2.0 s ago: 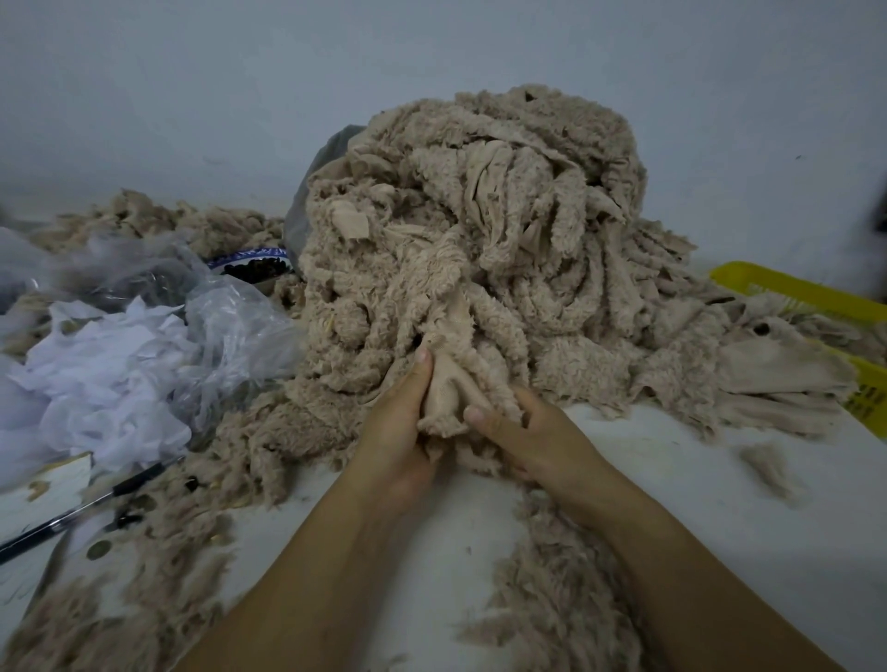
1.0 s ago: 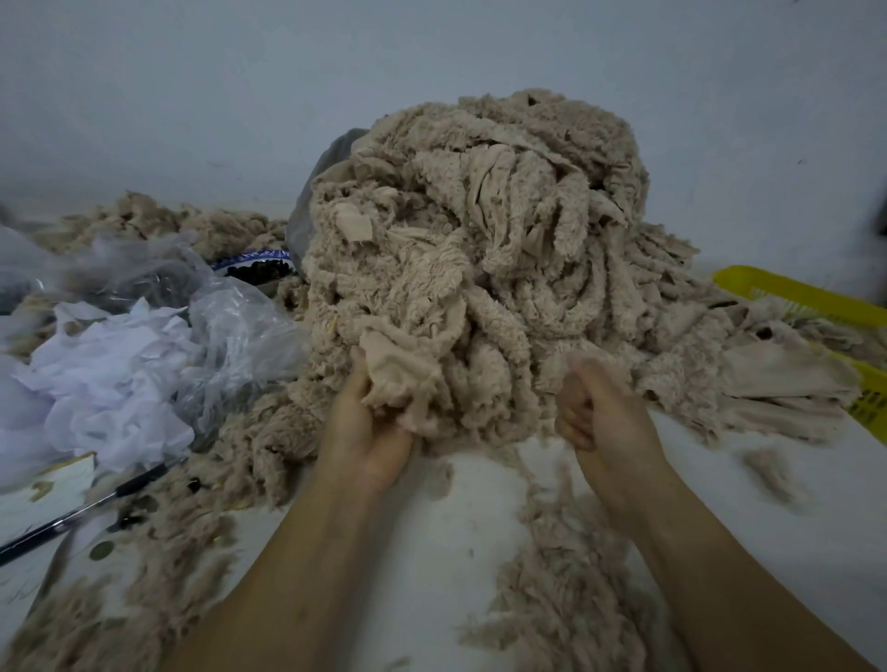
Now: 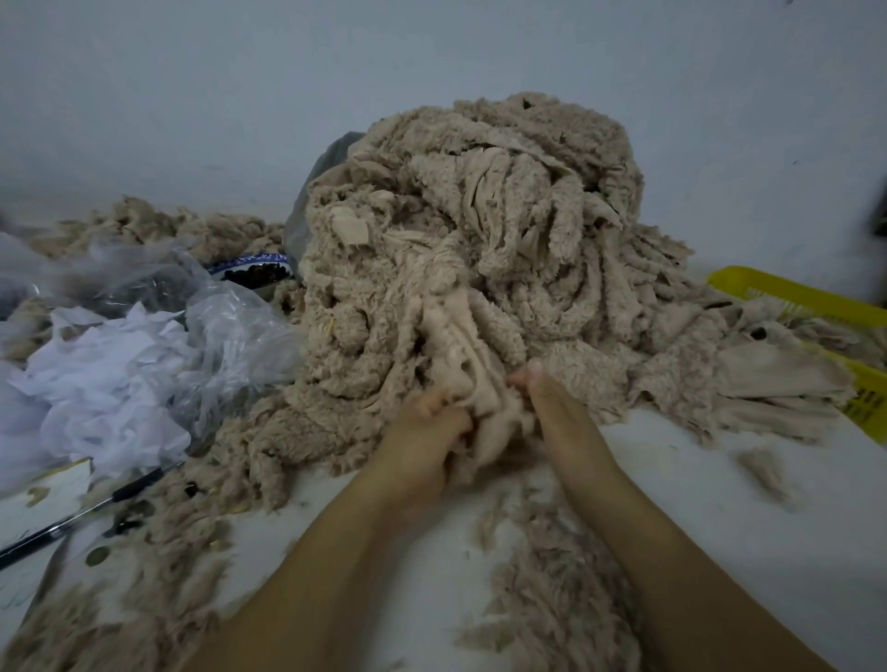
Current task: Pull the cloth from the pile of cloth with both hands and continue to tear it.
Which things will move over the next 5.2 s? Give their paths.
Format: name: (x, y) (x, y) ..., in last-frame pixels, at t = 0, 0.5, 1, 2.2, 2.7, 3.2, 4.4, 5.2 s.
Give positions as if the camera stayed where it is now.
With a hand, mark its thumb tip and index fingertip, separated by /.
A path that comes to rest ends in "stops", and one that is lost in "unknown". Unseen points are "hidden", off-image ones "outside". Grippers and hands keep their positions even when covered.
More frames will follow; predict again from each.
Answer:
beige plush cloth piece: (474, 388) (481, 418) (478, 433) (486, 430) (535, 432) (488, 458) (645, 335) (749, 354)
left hand: (472, 420)/(493, 407) (469, 397)/(484, 423) (481, 392)/(478, 427) (408, 348)/(416, 371) (356, 341)/(389, 354) (394, 353)/(410, 347) (455, 372)/(485, 382) (464, 398)/(451, 391)
right hand: (525, 358)/(482, 381) (488, 397)/(509, 427) (496, 379)/(478, 406) (532, 361)/(539, 404) (590, 349)/(558, 349) (478, 398)/(483, 435) (701, 328)/(650, 321) (469, 432)/(467, 458)

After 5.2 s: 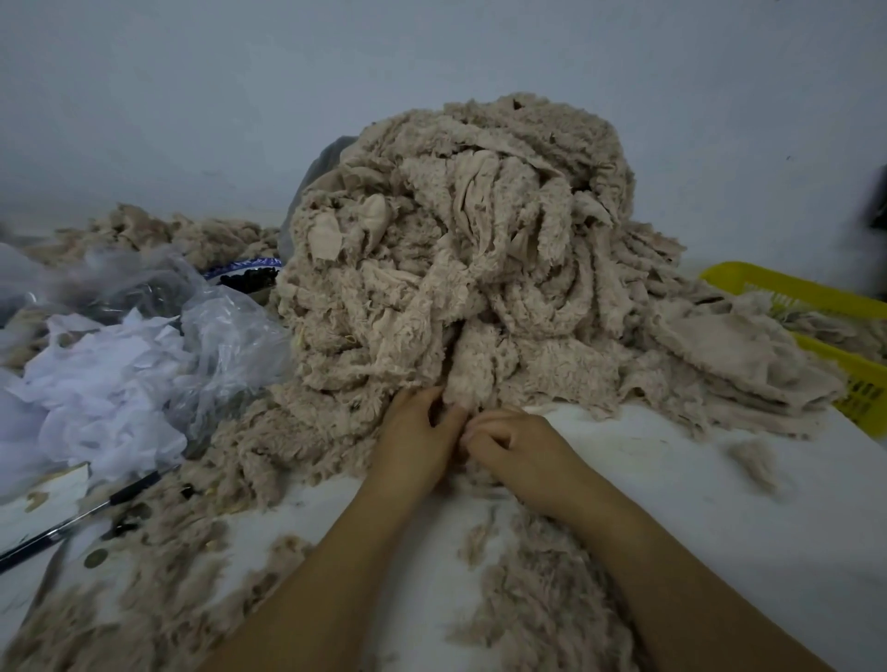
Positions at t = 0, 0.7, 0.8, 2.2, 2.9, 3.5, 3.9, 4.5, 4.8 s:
beige plush cloth piece: (474, 402) (482, 407) (465, 420) (466, 404) (430, 437) (482, 410) (434, 389) (407, 406) (401, 402)
left hand: (457, 398)/(446, 391) (478, 384)/(491, 411) (450, 365)/(475, 388) (447, 383)/(467, 393) (415, 350)/(457, 355) (504, 404)/(497, 398) (419, 354)/(449, 345) (377, 352)/(414, 340) (386, 363)/(388, 367)
right hand: (462, 431)/(461, 457) (483, 387)/(494, 424) (446, 428)/(479, 454) (538, 351)/(540, 400) (459, 415)/(463, 396) (501, 369)/(501, 385) (482, 379)/(469, 407) (420, 462)/(452, 475) (528, 385)/(531, 407)

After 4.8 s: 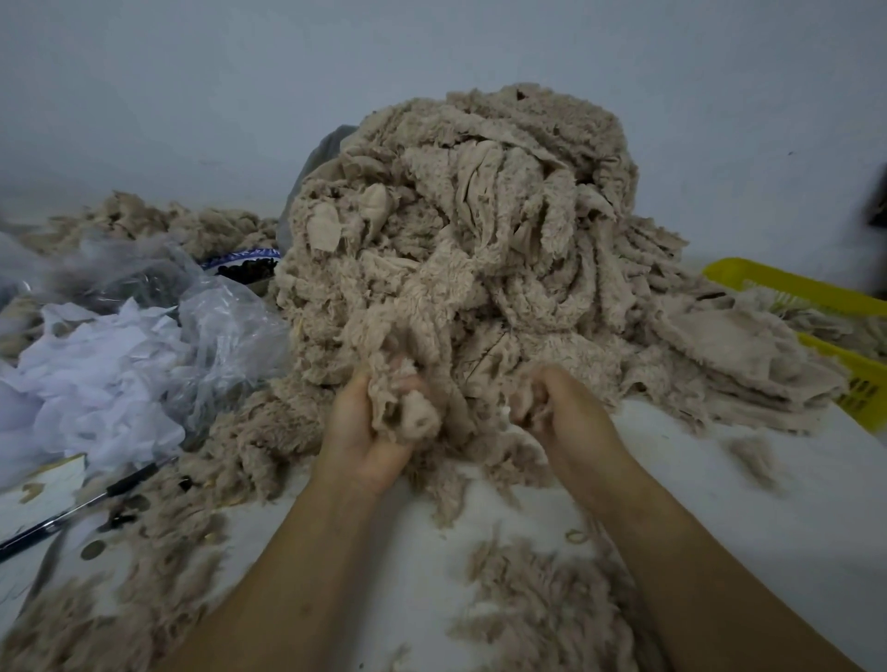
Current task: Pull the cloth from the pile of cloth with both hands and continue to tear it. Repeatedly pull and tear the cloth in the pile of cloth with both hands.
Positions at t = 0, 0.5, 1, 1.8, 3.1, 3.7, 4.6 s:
beige plush cloth piece: (402, 395) (495, 384) (694, 322) (728, 328) hidden hidden hidden
left hand: (387, 355)/(388, 359) (481, 390)/(498, 374) (485, 376)/(521, 383) (520, 344)/(516, 327) (495, 393)/(513, 394) (511, 389)/(520, 387) (490, 246)/(507, 256)
right hand: (530, 379)/(533, 401) (475, 384)/(460, 390) (624, 338)/(595, 348) (611, 355)/(597, 357) (544, 357)/(556, 386) (545, 335)/(552, 354) (570, 372)/(595, 403)

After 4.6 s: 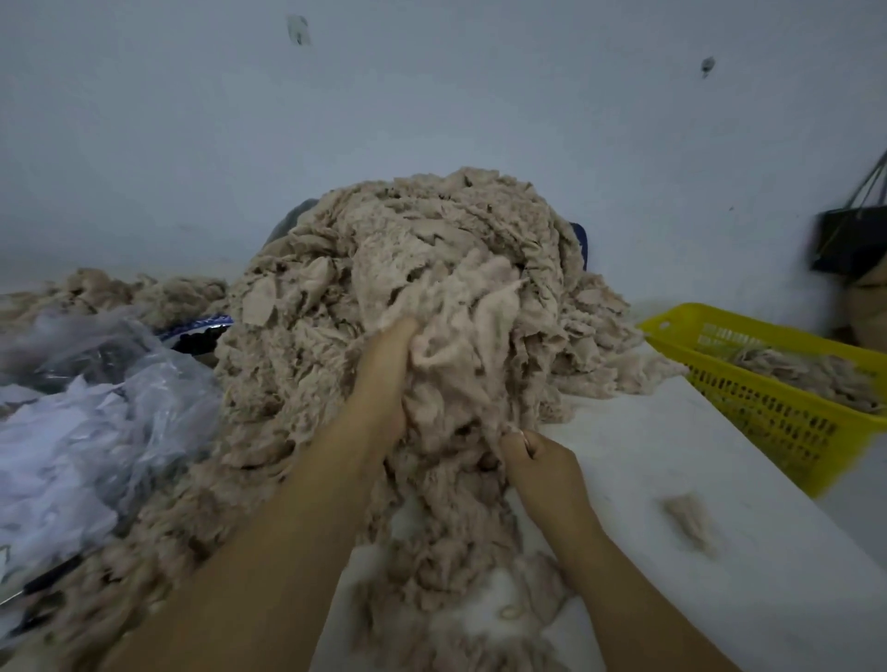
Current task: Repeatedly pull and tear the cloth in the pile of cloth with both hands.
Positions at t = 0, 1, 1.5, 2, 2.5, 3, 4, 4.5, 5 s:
beige plush cloth strip: hidden (399, 464) (408, 449) (434, 450) (404, 462) (391, 464) (642, 464) stops
beige plush cloth strip: hidden hidden hidden hidden hidden hidden (437, 484) (425, 450) (407, 453)
left hand: (424, 320)/(443, 328) (387, 425)/(400, 436) (343, 396)/(384, 384) (419, 436)/(437, 440) (376, 441)/(392, 437) (364, 412)/(421, 415) (347, 425)/(363, 408) (445, 442)/(423, 414) (364, 439)/(359, 447)
right hand: (510, 435)/(529, 468) (426, 434)/(417, 466) (467, 432)/(492, 374) (481, 429)/(475, 409) (472, 434)/(466, 421) (402, 463)/(410, 437) (557, 436)/(535, 429) (402, 479)/(383, 457) (467, 438)/(448, 426)

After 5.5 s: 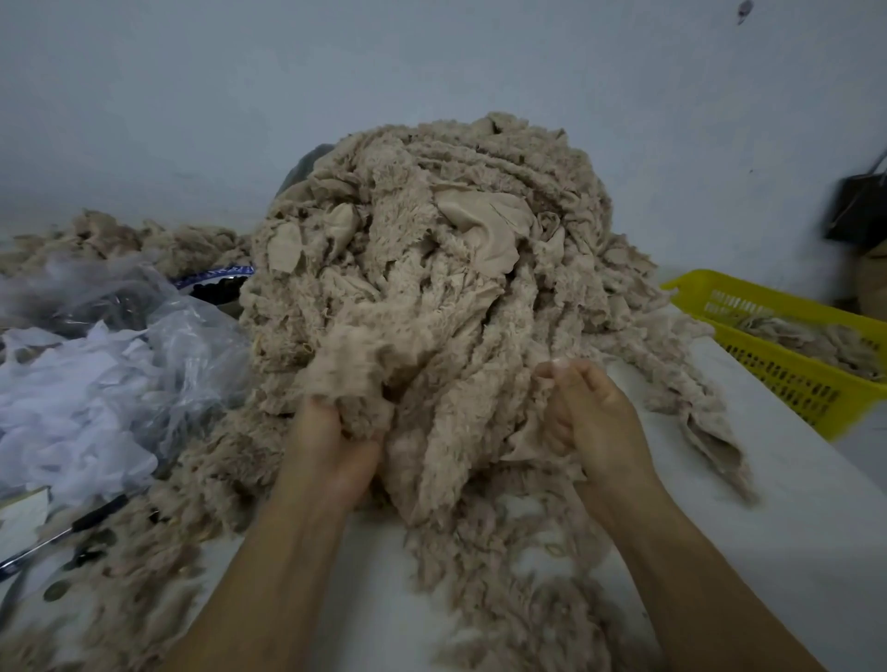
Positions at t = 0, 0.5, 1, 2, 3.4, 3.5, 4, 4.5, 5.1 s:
beige plush cloth strip: (353, 377) (488, 404) (701, 336) stops
beige plush cloth piece: hidden hidden (479, 403) (481, 450) (443, 439) (446, 431) (458, 383) (494, 415) (488, 448)
left hand: (364, 358)/(377, 348) (495, 412)/(494, 417) (469, 403)/(457, 421) (415, 356)/(411, 337) (398, 367)/(413, 350) (398, 370)/(414, 355) (385, 369)/(395, 340) (495, 390)/(489, 364) (460, 378)/(507, 416)
right hand: (560, 358)/(529, 380) (494, 388)/(488, 403) (506, 374)/(497, 410) (479, 400)/(452, 396) (518, 386)/(504, 405) (503, 388)/(496, 422) (508, 384)/(488, 376) (496, 382)/(477, 384) (485, 408)/(470, 405)

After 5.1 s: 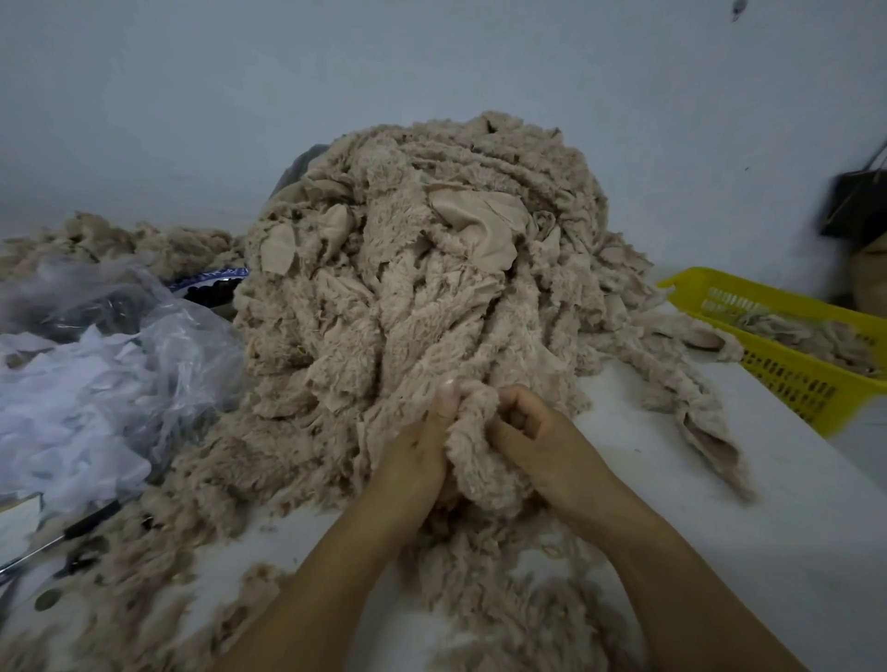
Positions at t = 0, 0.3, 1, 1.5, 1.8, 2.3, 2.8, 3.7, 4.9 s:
beige plush cloth piece: (481, 450) (698, 309) (723, 349) stops
beige plush cloth piece: hidden hidden (500, 414) (495, 443) (457, 435) (482, 422) (373, 445) (491, 397) (412, 396)
left hand: (453, 379)/(501, 417) (439, 372)/(437, 369) (508, 426)/(455, 472) (427, 370)/(427, 393) (459, 394)/(467, 390) (478, 409)/(479, 430) (334, 373)/(343, 383) (507, 409)/(508, 406) (338, 358)/(360, 327)
right hand: (479, 409)/(464, 407) (617, 351)/(577, 352) (533, 375)/(506, 372) (517, 374)/(512, 369) (428, 466)/(465, 483) (492, 418)/(462, 413) (592, 383)/(577, 403) (522, 391)/(505, 368) (499, 381)/(500, 430)

